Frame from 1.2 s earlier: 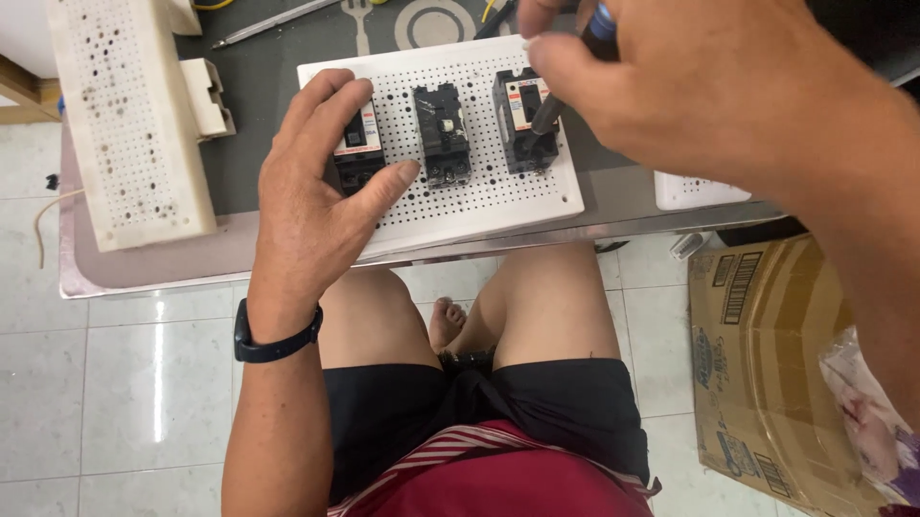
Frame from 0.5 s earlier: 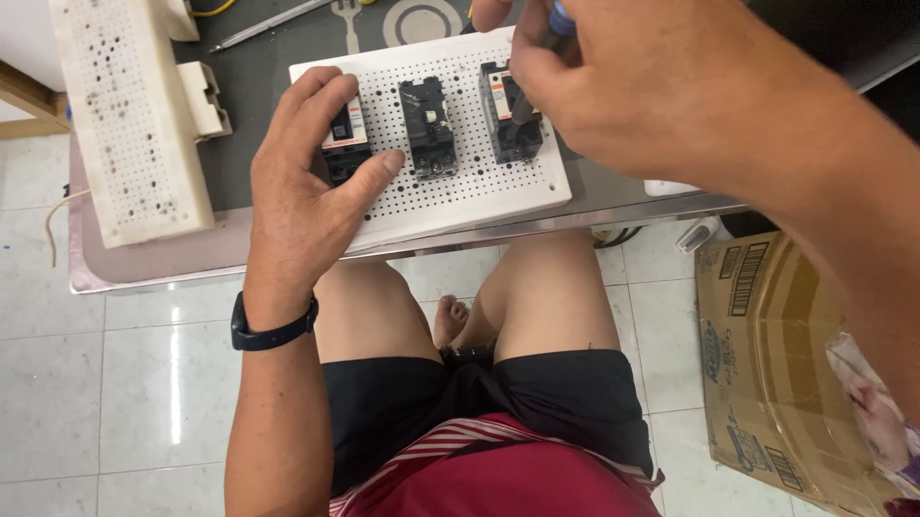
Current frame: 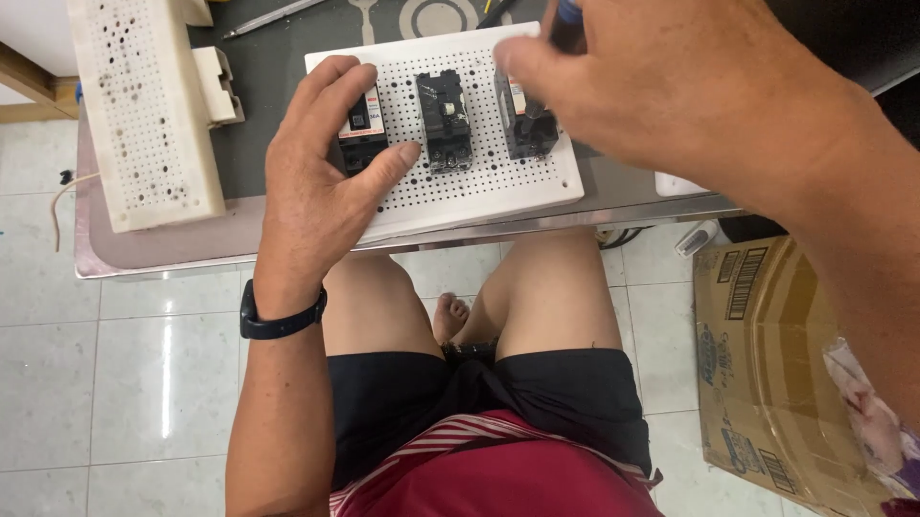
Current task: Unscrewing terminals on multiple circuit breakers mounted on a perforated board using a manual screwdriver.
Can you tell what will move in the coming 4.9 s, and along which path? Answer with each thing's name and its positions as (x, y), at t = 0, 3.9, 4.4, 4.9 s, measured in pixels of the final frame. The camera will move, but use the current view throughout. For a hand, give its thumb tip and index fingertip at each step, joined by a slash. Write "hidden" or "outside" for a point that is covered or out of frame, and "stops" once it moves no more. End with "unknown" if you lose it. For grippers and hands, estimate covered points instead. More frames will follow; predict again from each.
black screwdriver with blue cap: (558, 47) (554, 74) (562, 62) (569, 52)
left hand: (413, 144)/(377, 71) (410, 145)/(374, 71) (412, 146)/(349, 52) (405, 157)/(360, 56)
right hand: (516, 55)/(570, 91) (532, 67)/(486, 37) unknown

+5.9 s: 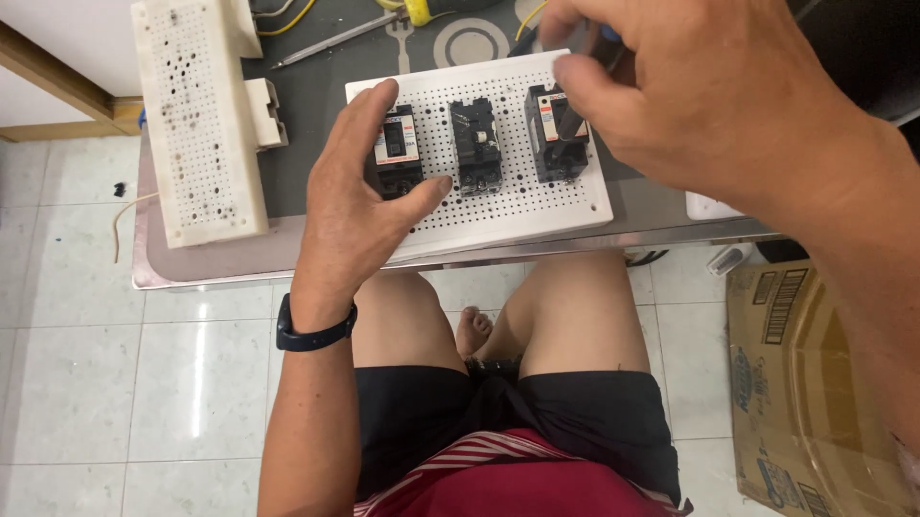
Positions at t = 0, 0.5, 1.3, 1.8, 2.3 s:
left hand: (439, 179)/(392, 84) (441, 179)/(404, 93) stops
right hand: (573, 57)/(561, 36) (587, 74)/(536, 25) (592, 83)/(574, 60) unknown

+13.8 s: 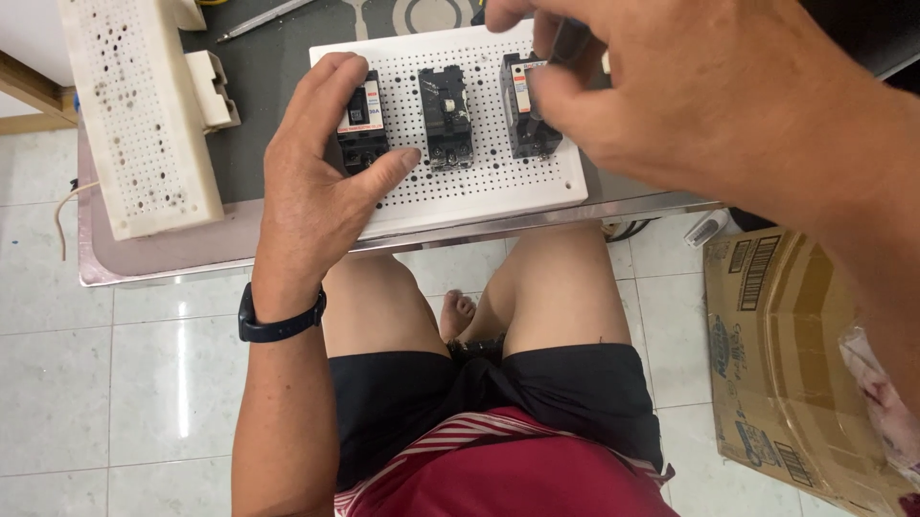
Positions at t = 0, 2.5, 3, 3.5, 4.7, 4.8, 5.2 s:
black screwdriver with blue cap: (561, 65) (568, 46) (571, 47) (575, 49) (572, 54) stops
right hand: (526, 84)/(515, 25) outside (530, 94)/(492, 50) (538, 40)/(587, 22) (565, 46)/(517, 0) (599, 51)/(509, 4) (574, 31)/outside

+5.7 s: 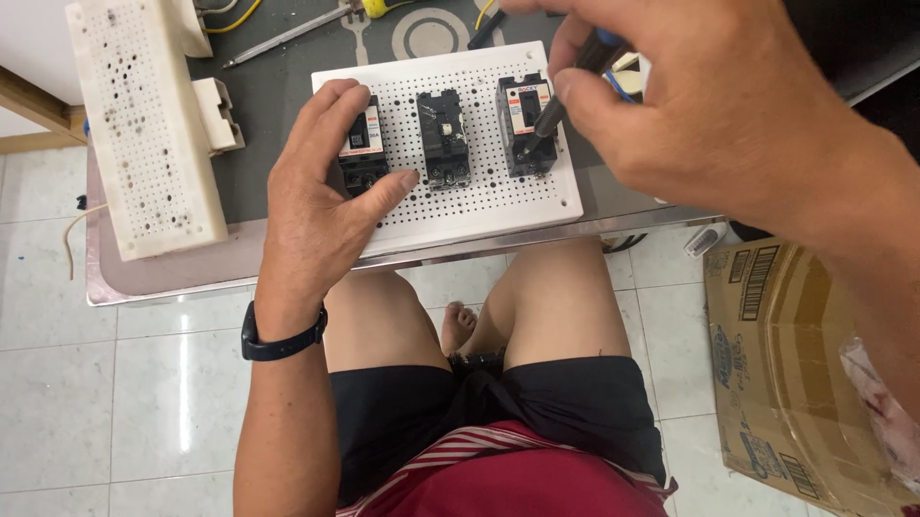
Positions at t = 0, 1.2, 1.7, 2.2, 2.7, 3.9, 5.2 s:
black screwdriver with blue cap: (574, 85) (580, 94) (583, 98) (585, 95) (583, 100) (586, 116) (585, 121)
right hand: (582, 77)/(571, 71) (587, 76)/(529, 44) (595, 80)/(526, 44) (589, 63)/(541, 53) (577, 89)/(536, 60) (575, 87)/(549, 94) (576, 96)/(534, 96)

